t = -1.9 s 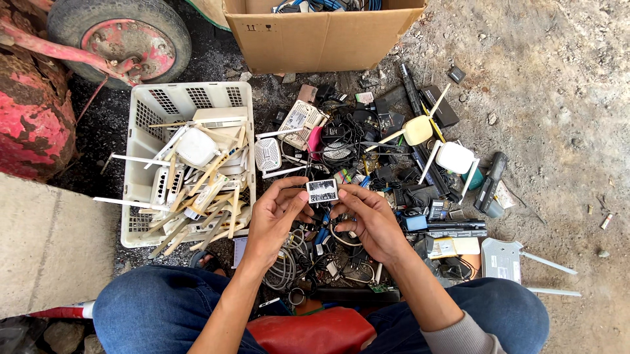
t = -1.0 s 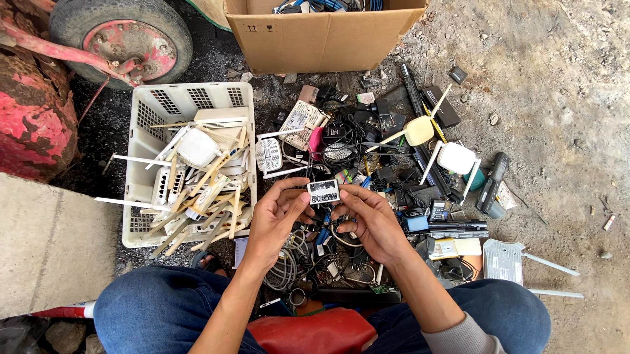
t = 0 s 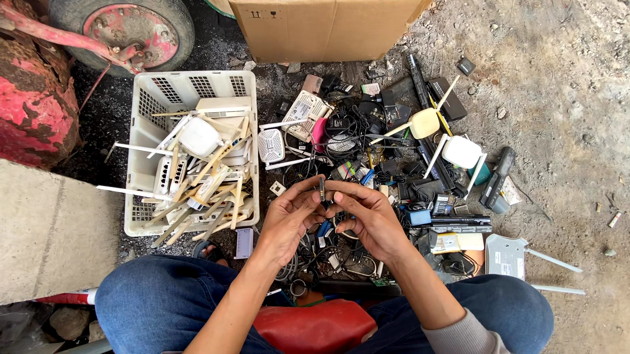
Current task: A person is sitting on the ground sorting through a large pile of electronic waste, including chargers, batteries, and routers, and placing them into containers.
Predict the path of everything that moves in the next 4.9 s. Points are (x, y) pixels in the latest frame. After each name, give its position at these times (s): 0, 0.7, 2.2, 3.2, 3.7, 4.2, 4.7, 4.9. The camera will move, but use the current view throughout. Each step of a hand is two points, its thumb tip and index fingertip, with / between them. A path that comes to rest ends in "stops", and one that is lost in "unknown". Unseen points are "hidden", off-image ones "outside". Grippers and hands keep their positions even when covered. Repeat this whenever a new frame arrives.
small white battery with worn black label: (323, 191) (323, 191) outside hidden hidden hidden hidden hidden
left hand: (320, 195)/(322, 177) (320, 194)/(322, 175) (272, 182)/(272, 175) (277, 178)/(278, 168) (271, 181)/(271, 173) (271, 185)/(271, 177) (271, 176)/(273, 170) (272, 174)/(274, 168)
right hand: (337, 197)/(327, 185) (337, 197)/(327, 184) (336, 7)/(335, 11) (354, 180)/(348, 183) (363, 232)/(359, 232) (374, 210)/(373, 208) (372, 205)/(375, 200) (370, 203)/(375, 199)

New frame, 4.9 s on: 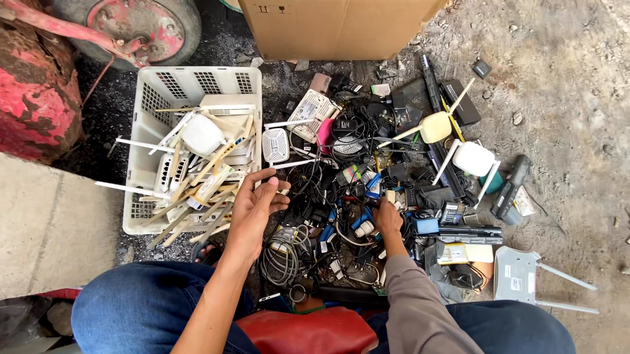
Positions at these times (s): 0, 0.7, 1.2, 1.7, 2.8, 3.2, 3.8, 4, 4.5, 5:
small dark gray square battery: hidden (335, 197) (332, 195) (330, 194) (335, 203) (331, 200) (330, 201) (329, 202) (327, 196) (338, 8)
left hand: (273, 180)/(276, 173) (319, 201)/(319, 186) (319, 203)/(319, 191) (317, 201)/(317, 188) (318, 199)/(320, 197) (312, 195)/(318, 201) (310, 195)/(316, 201) (311, 194)/(317, 202) (305, 193)/(313, 198) (294, 175)/(298, 180)
right hand: (375, 208)/(380, 203) (344, 203)/(344, 196) (347, 205)/(343, 195) (346, 204)/(342, 186) (351, 196)/(339, 194) (347, 197)/(335, 200) (346, 198)/(334, 202) (345, 198)/(333, 203) (342, 194)/(341, 192) (346, 12)/(348, 18)

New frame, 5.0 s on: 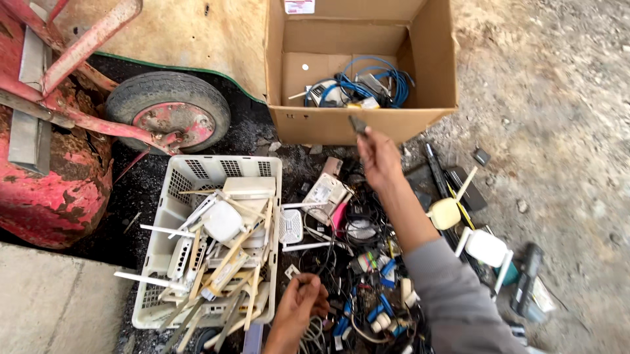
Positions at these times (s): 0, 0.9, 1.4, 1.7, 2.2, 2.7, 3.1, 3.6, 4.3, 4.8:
long black laptop battery: hidden hidden hidden hidden hidden hidden hidden hidden (324, 337) (297, 277)
left hand: (317, 280)/(319, 282) (312, 278)/(312, 278) (303, 286)/(303, 283) (303, 291)/(301, 287) (294, 294)/(295, 292) (284, 288)/(287, 286) (282, 285)/(285, 283) (281, 287)/(285, 284) (280, 288)/(281, 285) (243, 297)/(266, 260)
right hand: (366, 129)/(367, 133) (380, 246)/(378, 245) (388, 301)/(384, 298) (390, 311)/(386, 307) (324, 310)/(314, 307) (302, 310)/(308, 310) (304, 300)/(302, 301) (308, 292)/(309, 294) (326, 343)/outside outside/(355, 332)

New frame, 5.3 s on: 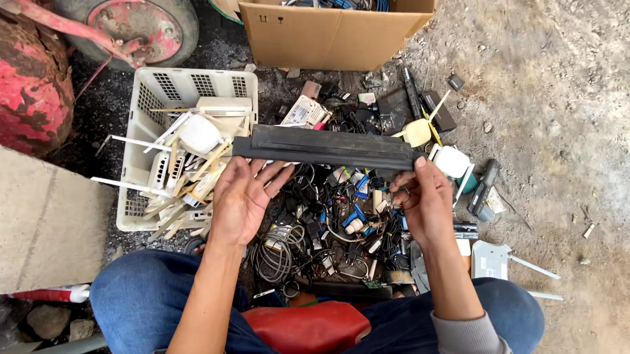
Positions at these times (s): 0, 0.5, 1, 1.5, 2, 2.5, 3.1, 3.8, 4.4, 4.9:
long black laptop battery: (327, 148) (327, 157) (325, 156) (325, 156) (327, 159) (326, 160) (328, 158) (327, 159) (331, 162) (329, 164)
left hand: (239, 165)/(251, 148) (229, 172)/(248, 152) (226, 170)/(244, 148) (227, 170)/(246, 148) (226, 170)/(244, 148) (227, 168)/(246, 145) (228, 167)/(245, 145) (226, 167)/(242, 148) (231, 167)/(239, 155) (228, 167)/(240, 146)
right hand: (419, 163)/(406, 169) (423, 162)/(407, 157) (421, 164)/(407, 156) (421, 165)/(407, 157) (420, 168)/(405, 159) (418, 171)/(405, 161) (426, 166)/(400, 164) (427, 170)/(410, 167) (431, 169)/(414, 157) (426, 171)/(415, 155)

